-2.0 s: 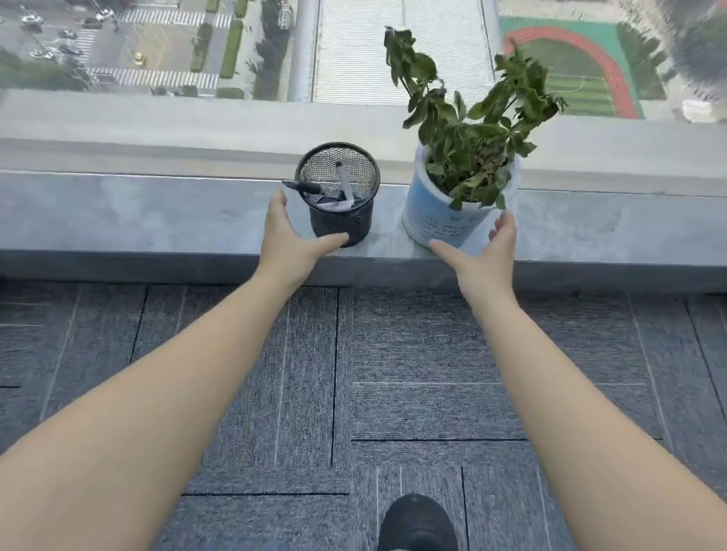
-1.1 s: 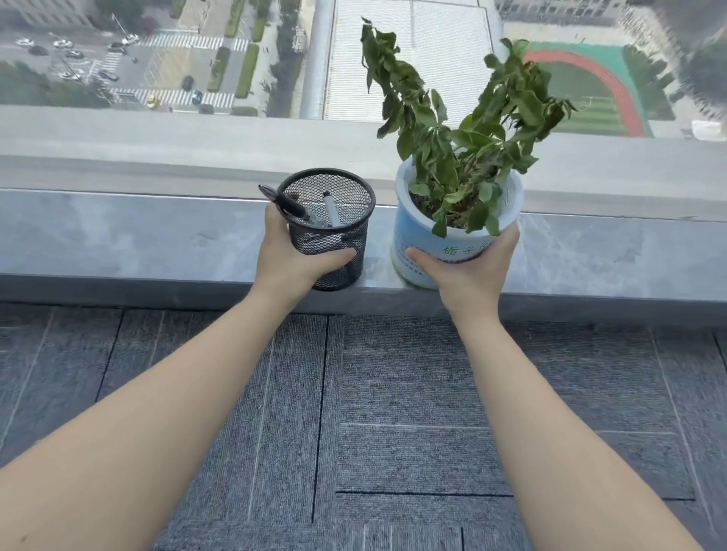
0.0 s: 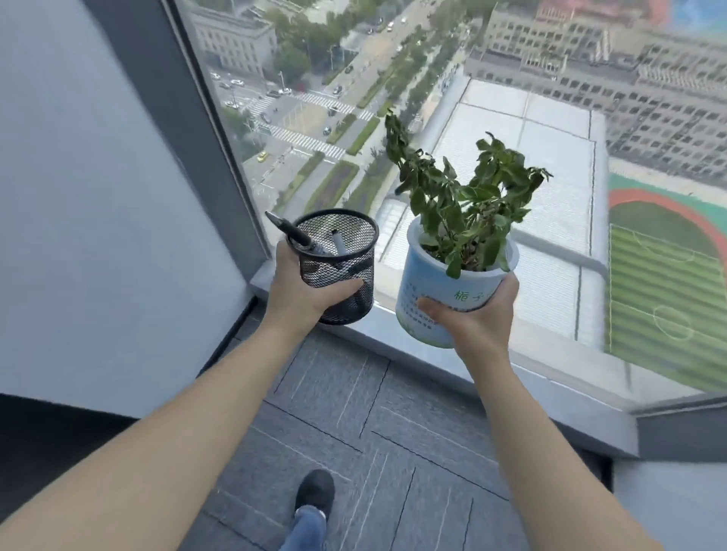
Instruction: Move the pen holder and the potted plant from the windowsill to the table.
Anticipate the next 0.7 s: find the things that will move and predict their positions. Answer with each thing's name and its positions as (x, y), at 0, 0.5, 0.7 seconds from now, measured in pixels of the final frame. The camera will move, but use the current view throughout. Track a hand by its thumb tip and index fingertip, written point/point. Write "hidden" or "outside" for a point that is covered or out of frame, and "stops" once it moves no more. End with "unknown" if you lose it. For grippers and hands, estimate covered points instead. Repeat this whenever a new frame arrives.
black mesh pen holder with pens: (336, 265) outside hidden
plant in blue and white pot: (460, 250) (71, 361) hidden
left hand: (366, 285)/(325, 238) outside unknown
right hand: (413, 303)/(478, 261) (56, 534)/(148, 329) outside

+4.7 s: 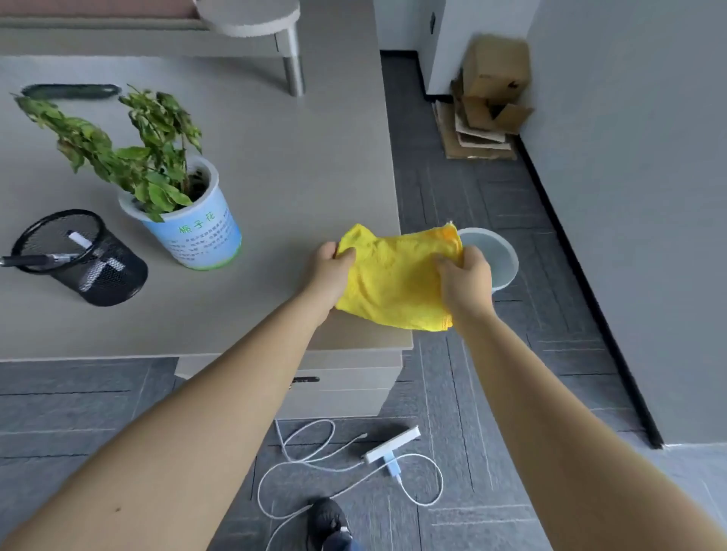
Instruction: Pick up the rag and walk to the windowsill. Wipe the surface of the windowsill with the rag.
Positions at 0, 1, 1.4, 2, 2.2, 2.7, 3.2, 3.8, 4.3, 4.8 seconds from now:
yellow rag: (398, 278) outside outside outside outside outside outside outside outside outside
left hand: (359, 247)/(352, 261) outside outside outside outside outside outside outside outside outside

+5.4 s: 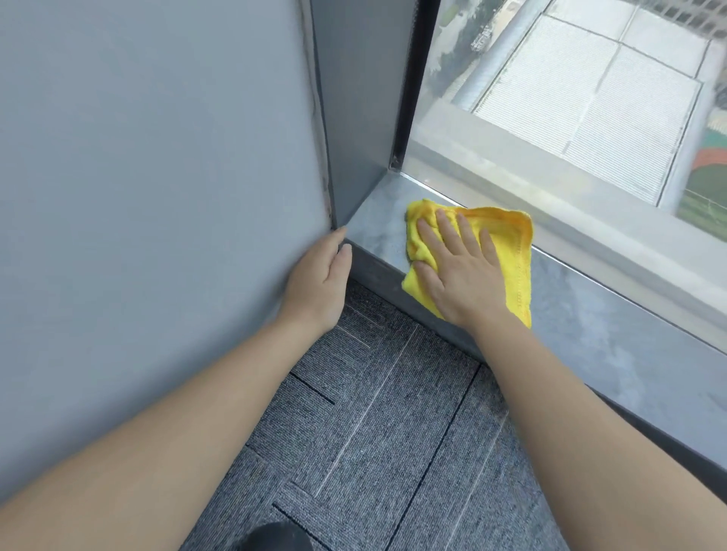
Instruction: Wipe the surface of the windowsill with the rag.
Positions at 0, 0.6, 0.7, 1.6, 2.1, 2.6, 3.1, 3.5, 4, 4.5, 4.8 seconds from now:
yellow rag: (470, 261) (424, 247) (435, 258) (495, 293) (521, 290) (519, 319) (548, 315) (526, 319) (615, 352) (601, 370) (637, 376)
left hand: (344, 246)/(346, 224) (328, 236)/(334, 221) (331, 237)/(341, 222) (361, 232)/(377, 228) (383, 224)/(388, 213) (406, 232)/(411, 222) (429, 234)/(433, 228) (434, 241)/(439, 235) (496, 259)/(490, 247) (489, 272)/(489, 266) (509, 287)/(506, 271)
right hand: (415, 255)/(419, 217) (376, 254)/(357, 215) (388, 273)/(366, 230) (437, 291)/(437, 247) (456, 247)/(513, 232) (475, 320)/(458, 273) (491, 268)/(546, 255) (468, 311)/(465, 268) (557, 301)/(612, 288) (550, 366)/(532, 309) (575, 329)/(621, 310)

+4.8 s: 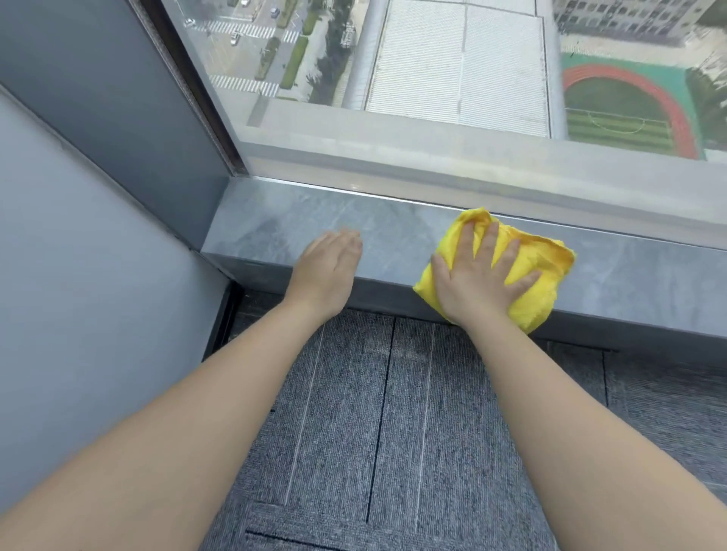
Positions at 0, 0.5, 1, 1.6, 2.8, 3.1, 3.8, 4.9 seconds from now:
yellow rag: (496, 269) (462, 283) (540, 274) (570, 292) (593, 285) (548, 271) (612, 284) (688, 293)
left hand: (356, 238)/(359, 225) (370, 255)/(369, 244) (408, 276)/(421, 250) (411, 273)/(420, 247) (454, 268)/(437, 249) (430, 267)/(417, 244) (484, 270)/(460, 242) (562, 282)/(548, 257)
right hand: (436, 252)/(469, 221) (415, 294)/(404, 257) (483, 245)/(516, 221) (518, 283)/(531, 249) (539, 258)/(577, 235) (493, 257)/(498, 222) (554, 256)/(590, 231) (635, 251)/(682, 243)

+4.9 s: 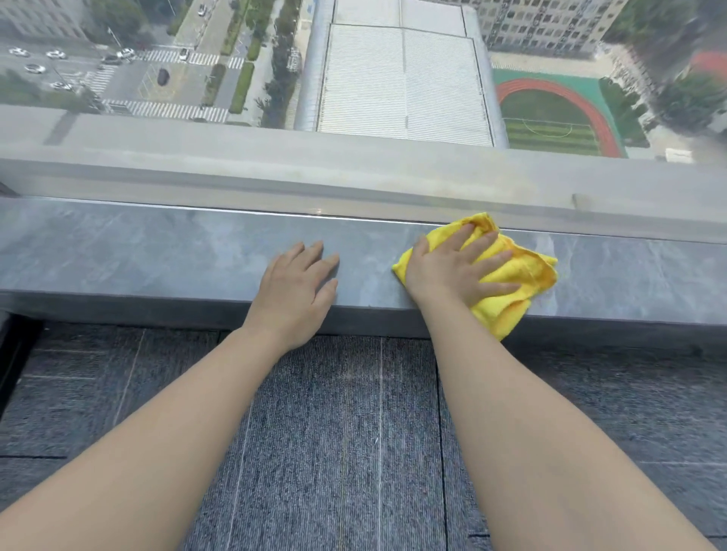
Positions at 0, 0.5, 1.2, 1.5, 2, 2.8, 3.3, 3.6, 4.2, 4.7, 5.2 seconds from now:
yellow rag: (479, 273) (446, 279) (514, 273) (481, 287) (555, 297) (612, 292) (557, 279) (595, 287) (661, 292) (662, 298) (699, 285)
left hand: (334, 275)/(336, 251) (344, 270)/(342, 246) (371, 280)/(371, 252) (392, 278)/(388, 257) (429, 289)/(423, 261) (479, 285)/(458, 257) (493, 266)/(454, 258) (519, 258)/(487, 255) (541, 264)/(525, 262) (569, 282)/(534, 281) (595, 291)/(579, 262)
right hand: (426, 237)/(472, 225) (389, 280)/(383, 247) (464, 238)/(510, 226) (434, 280)/(437, 246) (508, 283)/(537, 253) (562, 289)/(558, 250) (501, 258)/(520, 228) (560, 300)/(515, 266) (607, 275)/(622, 246) (633, 322)/(578, 280) (644, 258)/(670, 238)

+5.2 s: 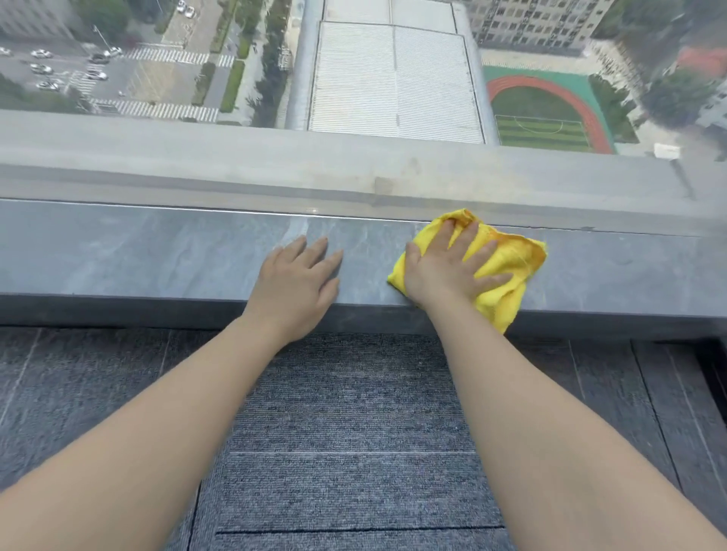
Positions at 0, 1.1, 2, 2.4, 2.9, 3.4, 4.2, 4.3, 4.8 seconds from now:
yellow rag: (469, 267) (545, 275) (555, 295) (543, 271) (642, 288) (595, 279) (654, 278) (652, 279) outside
left hand: (338, 273)/(340, 245) (404, 273)/(394, 248) (406, 267)/(401, 239) (419, 264)/(405, 237) (515, 271)/(485, 247) (550, 256)/(518, 234) (577, 263)/(552, 246) (580, 262)/(550, 246) (614, 268)/(582, 256)
right hand: (412, 240)/(450, 220) (488, 240)/(536, 226) (510, 284)/(526, 250) (494, 257)/(500, 227) (592, 264)/(622, 242) (547, 263)/(544, 234) (611, 243)/(649, 231) (604, 257)/(618, 230) (698, 275)/(726, 259)

